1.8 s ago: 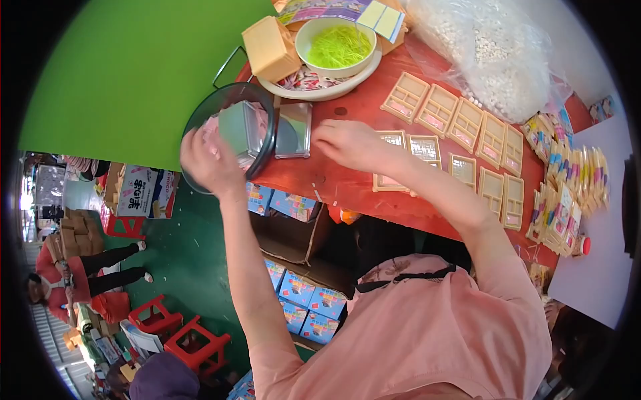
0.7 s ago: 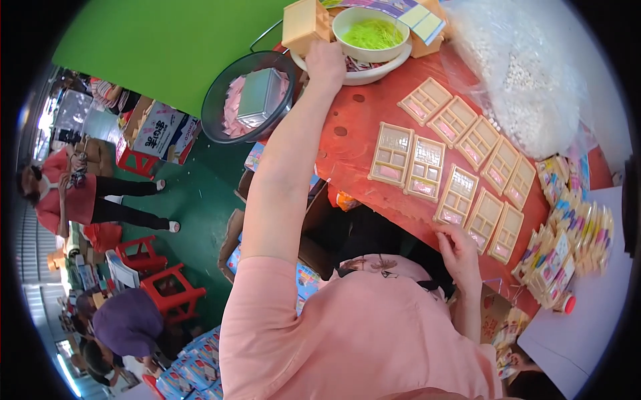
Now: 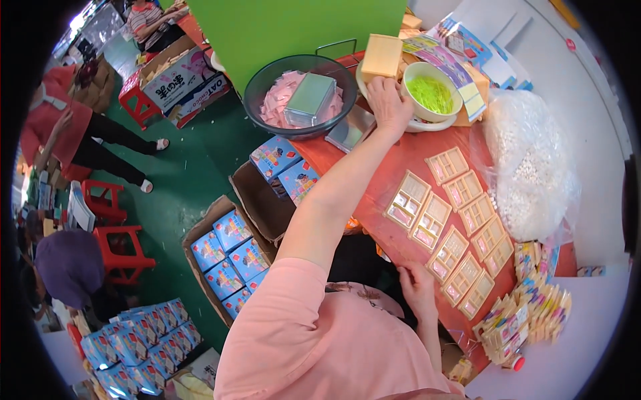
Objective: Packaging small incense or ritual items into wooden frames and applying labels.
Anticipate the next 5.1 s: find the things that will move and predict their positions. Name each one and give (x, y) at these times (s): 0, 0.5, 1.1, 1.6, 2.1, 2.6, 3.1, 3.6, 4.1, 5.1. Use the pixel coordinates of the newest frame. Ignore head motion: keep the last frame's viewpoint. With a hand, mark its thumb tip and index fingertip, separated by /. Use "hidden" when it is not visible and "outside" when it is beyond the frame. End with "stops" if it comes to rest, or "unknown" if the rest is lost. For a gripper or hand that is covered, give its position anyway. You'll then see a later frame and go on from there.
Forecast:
tall stack of beige trays: (382, 57) (386, 51) (369, 18) (360, 44) (364, 58) (354, 57) stops
short stack of beige trays: hidden hidden (395, 67) (395, 67) (395, 67) (398, 63) (368, 36) (362, 50) (353, 50) (353, 50)
bunch of strawberry sachets: hidden hidden hidden hidden hidden hidden hidden hidden (388, 103) (394, 165)
left hand: (401, 96)/(397, 89) (401, 65)/(370, 40) (368, 25)/outside (352, 48)/(347, 24) (364, 56)/(360, 44) (396, 79)/(380, 54) (365, 53)/(354, 36) (363, 61)/(353, 45) (394, 105)/(387, 89) (400, 155)/(396, 148)
right hand: (403, 269)/(403, 265) (386, 256)/(385, 250) (385, 258)/(386, 252) (382, 261)/(383, 253) (380, 262)/(382, 254) (379, 261)/(382, 253) (381, 260)/(383, 254) (380, 259)/(383, 253) (380, 258)/(383, 252) (404, 230)/(403, 224)

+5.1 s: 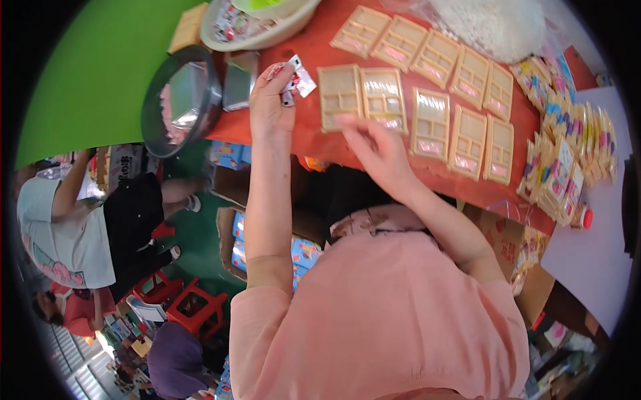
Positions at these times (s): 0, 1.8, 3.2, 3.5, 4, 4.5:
bunch of strawberry sachets: (293, 80) (349, 141) (390, 166) (406, 171) (416, 176) (432, 185)
strawberry sachet: hidden (373, 112) (388, 122) stops
strawberry sachet: hidden hidden hidden hidden (425, 159) (478, 159)
left hand: (289, 68)/(282, 64) (358, 128)/(355, 115) (403, 155)/(401, 144) (421, 167)/(422, 152) (423, 141)/(426, 151) (449, 165)/(448, 167)
right hand: (347, 137)/(344, 131) (382, 105)/(379, 96) (449, 146)/(448, 140) (443, 163)/(436, 150) (437, 162)/(435, 157) (488, 160)/(486, 160)

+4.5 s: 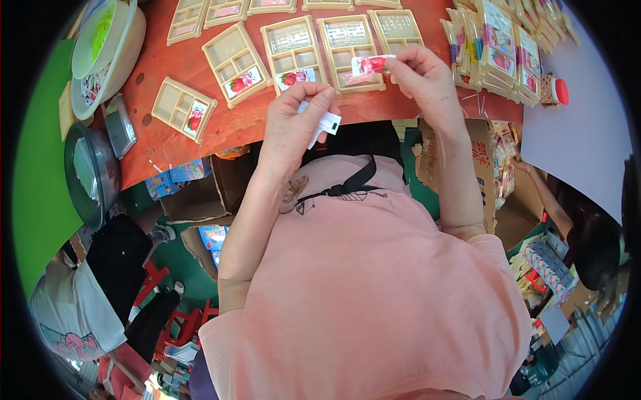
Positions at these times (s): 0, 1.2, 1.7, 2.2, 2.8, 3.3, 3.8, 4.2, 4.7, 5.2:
bunch of strawberry sachets: (322, 122) (366, 85) (363, 76) (361, 67) hidden hidden hidden hidden hidden hidden
bunch of strawberry sachets: hidden hidden hidden hidden hidden hidden hidden hidden (104, 85) (89, 95)
strawberry sachet: (372, 65) (358, 79) stops
strawberry sachet: hidden (386, 83) (421, 67) (412, 68) stops
strawberry sachet: hidden hidden hidden hidden (349, 45) (370, 13) outside stops
left hand: (330, 90)/(334, 93) (371, 83)/(371, 79) (398, 84)/(401, 72) (368, 66)/(373, 46) (309, 96)/(301, 74) (325, 113)/(316, 88) (301, 110)/(292, 87) (90, 87)/(83, 85) (103, 85)/(102, 79) (88, 89)/(86, 86)
right hand: (384, 60)/(385, 61) (384, 91)/(386, 86) (427, 78)/(425, 65) (373, 85)/(373, 68) (356, 55)/(358, 51) (381, 22)/(383, 18) (393, 11)/outside (381, 10)/outside (368, 22)/(360, 12) (320, 31)/(311, 20)

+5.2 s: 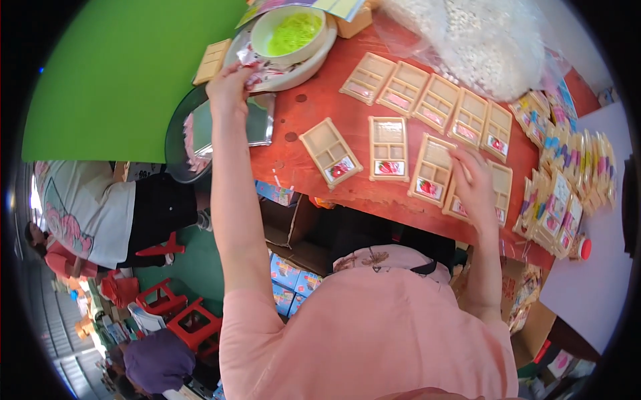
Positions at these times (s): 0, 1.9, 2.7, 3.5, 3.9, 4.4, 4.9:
bunch of strawberry sachets: (250, 72) (412, 141) (390, 119) (389, 130) (365, 118) stops
strawberry sachet: hidden (417, 126) (427, 110) hidden hidden hidden hidden
strawberry sachet: hidden hidden hidden (395, 123) (389, 95) stops
left hand: (254, 67)/(251, 61) (422, 140)/(417, 127) (392, 119)/(390, 116) (391, 123)/(388, 119) (358, 109)/(357, 106) stops
right hand: (456, 161)/(454, 149) (425, 135)/(426, 132) (444, 112)/(440, 106) (405, 120)/(403, 116) (404, 102)/(401, 96) (388, 116)/(380, 104) (378, 109)/(375, 107)

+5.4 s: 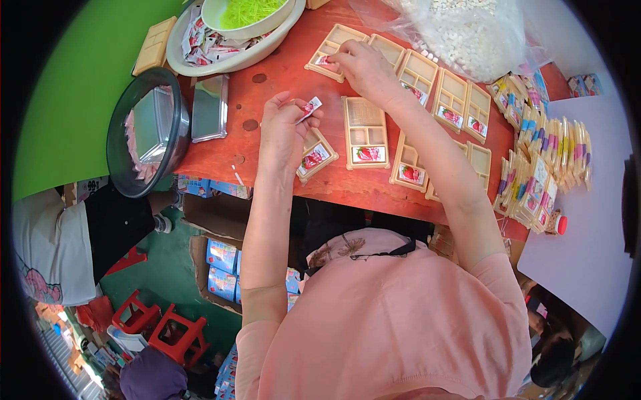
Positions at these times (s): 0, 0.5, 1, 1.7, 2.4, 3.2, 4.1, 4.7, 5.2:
beige compartment tray: (366, 132) (366, 132) (366, 132) (369, 125) (378, 127) (386, 136) stops
clear bag of white pellets: (461, 35) (461, 35) (461, 35) (461, 35) (476, 14) (465, 22) (461, 23) (467, 21) (461, 16)
bunch of strawberry sachets: (309, 108) (223, 73) hidden hidden hidden hidden hidden hidden hidden
left hand: (301, 106)/(291, 91) (221, 71)/(212, 64) (325, 106)/(325, 87) (379, 167)/(371, 143) (386, 170)/(384, 152) (418, 138)/(430, 119) (448, 101)/(449, 94) (442, 66)/(434, 53) (433, 57)/(427, 36)
right hand: (343, 62)/(335, 54) (387, 139)/(378, 131) (411, 159)/(406, 148) (419, 160)/(419, 147) outside (478, 58)/(483, 55) (451, 67)/(451, 66) (463, 32)/(462, 31) (469, 33)/(468, 28)

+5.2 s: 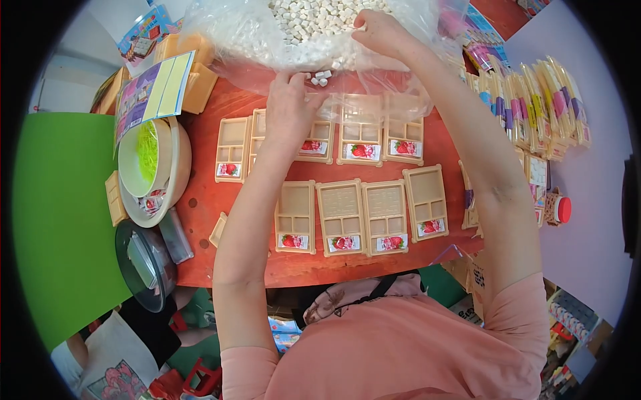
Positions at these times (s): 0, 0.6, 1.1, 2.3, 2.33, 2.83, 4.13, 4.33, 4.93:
clear bag of white pellets: (311, 35) (319, 46) (318, 36) (321, 27) (313, 24) (309, 44) (320, 32) (319, 31) (320, 38)
left hand: (322, 96)/(306, 76) (277, 99)/(284, 89) (316, 75)/(328, 61) (333, 79)/(336, 69) (326, 79)/(326, 71) (286, 95)/(288, 82) (307, 66)/(311, 67) (303, 75)/(302, 62) (289, 82)/(272, 76)
right hand: (354, 32)/(354, 25) (312, 77)/(319, 90) (305, 68)/(294, 71) (340, 47)/(329, 55) (339, 44)/(330, 52) (349, 51)/(349, 53) (336, 94)/(339, 86) (340, 90)/(343, 91) (365, 62)/(367, 70)

